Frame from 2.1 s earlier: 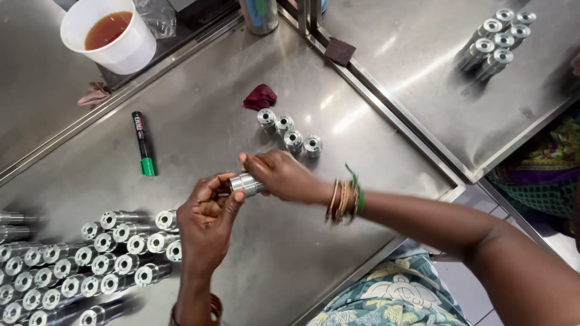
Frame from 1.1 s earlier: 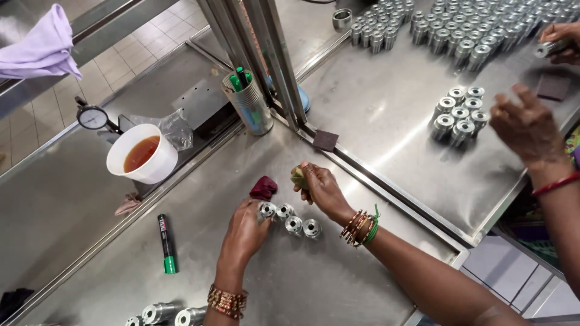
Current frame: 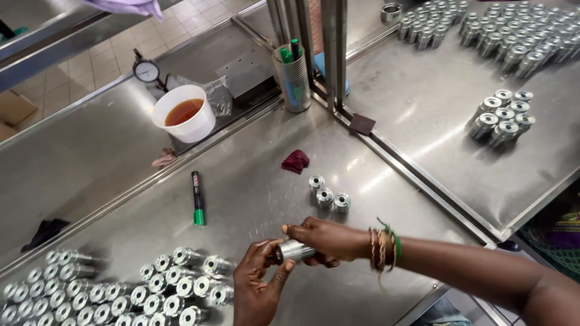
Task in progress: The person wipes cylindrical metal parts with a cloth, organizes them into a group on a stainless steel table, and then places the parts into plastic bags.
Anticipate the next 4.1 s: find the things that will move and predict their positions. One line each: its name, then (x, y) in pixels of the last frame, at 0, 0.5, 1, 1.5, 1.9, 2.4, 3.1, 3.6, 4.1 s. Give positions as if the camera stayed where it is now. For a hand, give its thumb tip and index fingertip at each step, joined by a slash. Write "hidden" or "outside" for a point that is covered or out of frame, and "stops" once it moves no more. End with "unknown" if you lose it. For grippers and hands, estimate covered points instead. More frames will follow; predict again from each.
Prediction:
steel cylindrical part: (294, 251) (236, 264) (219, 251) (219, 251) (219, 251) hidden hidden hidden hidden
steel cylindrical part: (316, 185) (316, 185) (303, 172) (275, 196) (285, 236) (246, 246) (241, 249) stops
steel cylindrical part: (324, 197) (324, 197) (324, 197) (324, 197) (324, 197) (318, 199) (312, 201) (276, 258) (314, 250)
olive green cloth: hidden (330, 183) (322, 158) (277, 204) (291, 190) (306, 174) (334, 152) hidden hidden
left hand: (291, 261)/(283, 242) (241, 273)/(229, 257) (291, 192)/(303, 174) (262, 211)/(268, 215) (287, 253)/(279, 229) (241, 259)/(239, 239) (310, 208)/(300, 193) (255, 252)/(268, 250) (306, 267)/(302, 244)
right hand: (291, 238)/(294, 236) (331, 166)/(325, 192) (328, 143)/(318, 165) (281, 201)/(276, 186) (277, 225)/(287, 236) (305, 157)/(305, 186) (344, 134)/(327, 156) (293, 256)/(286, 233) (298, 236)/(309, 262)

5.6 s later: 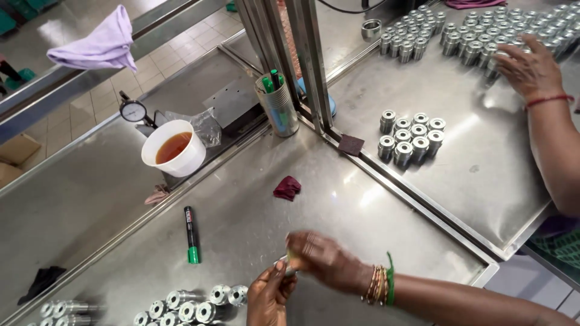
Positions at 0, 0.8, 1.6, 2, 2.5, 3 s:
steel cylindrical part: (286, 265) (297, 280) (221, 278) hidden hidden hidden
olive green cloth: (295, 259) hidden (288, 219) (189, 229) (157, 243) (157, 243)
bunch of steel cylindrical parts: (181, 312) hidden hidden outside outside outside
left hand: (280, 265)/(288, 264) (291, 284)/(278, 264) (235, 278)/(211, 263) outside (215, 311)/(160, 296) (195, 307)/(163, 296)
right hand: (296, 257)/(293, 236) (286, 257)/(300, 286) (284, 198)/(301, 224) (206, 221)/(210, 190) (172, 310)/(158, 276) (152, 307)/(140, 277)

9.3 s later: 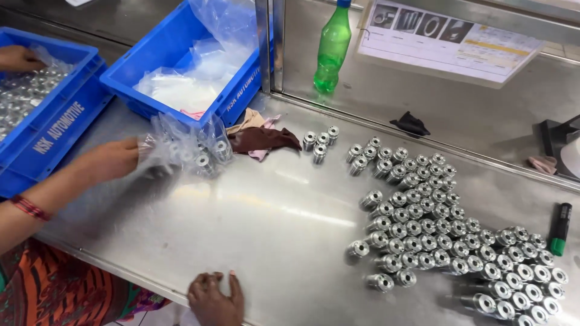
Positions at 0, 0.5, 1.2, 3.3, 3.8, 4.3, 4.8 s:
stack of clear plastic bags: (177, 92) (177, 92) (199, 94) (241, 91) (251, 230) (296, 288) (320, 291)
left hand: (232, 276)/(218, 278) (154, 165)/(150, 159) (57, 67)/(54, 63) (182, 250)/(178, 250) (198, 213)/(229, 220) (288, 273)/(294, 263) (317, 282)/(321, 285)

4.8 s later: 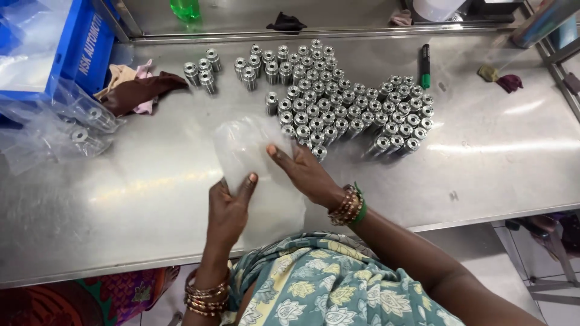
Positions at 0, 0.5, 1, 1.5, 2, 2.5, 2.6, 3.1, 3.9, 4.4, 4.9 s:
stack of clear plastic bags: (260, 179) (252, 163) (264, 178) (250, 187) (234, 167) (264, 175) (251, 182) (246, 186) (234, 190) (231, 187) (228, 191)
left hand: (254, 173)/(260, 177) (223, 130)/(228, 145) (246, 146)/(267, 163) (235, 162)/(246, 177) (229, 148)/(240, 179) (240, 147)/(250, 179) (240, 142)/(250, 175) (228, 141)/(243, 165) (249, 189)/(249, 168) (270, 192)/(257, 177) (260, 197)/(260, 200)
right hand: (268, 152)/(267, 164) (262, 143)/(265, 140) (251, 142)/(252, 156) (244, 148)/(244, 147) (229, 156)/(231, 176) (257, 148)/(255, 132) (261, 159)/(262, 145) (254, 146)/(256, 155) (370, 137)/(365, 148) (328, 173)/(335, 172) (308, 165)/(318, 153)

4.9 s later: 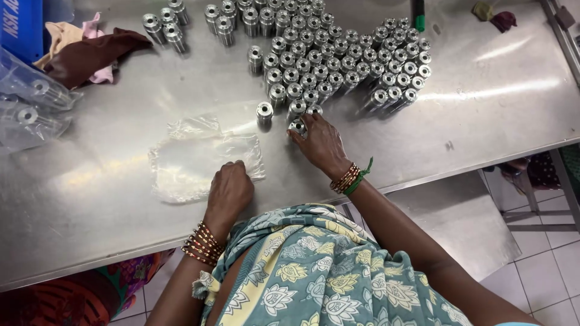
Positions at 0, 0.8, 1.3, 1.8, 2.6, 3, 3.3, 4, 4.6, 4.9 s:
dark brown cloth: (93, 56) (93, 56) (93, 56) (93, 56) (93, 56) (79, 63) (69, 70) (81, 117) (67, 94) (119, 83)
left hand: (242, 174)/(242, 176) (251, 166)/(248, 171) (250, 167)/(249, 168) (253, 164)/(249, 169) (221, 161)/(219, 167) (129, 172)/(143, 177) (52, 175)/(77, 163) (14, 139)/(30, 92) (48, 135)/(58, 79) (105, 133)/(110, 93)
right hand: (291, 133)/(301, 118) (291, 131)/(302, 120) (290, 132)/(301, 122) (291, 131)/(302, 121) (261, 115)/(275, 105) (110, 71)/(106, 47) (78, 51)/(79, 45) (49, 134)/(22, 111) (81, 120)/(87, 113) (94, 135)/(104, 126)

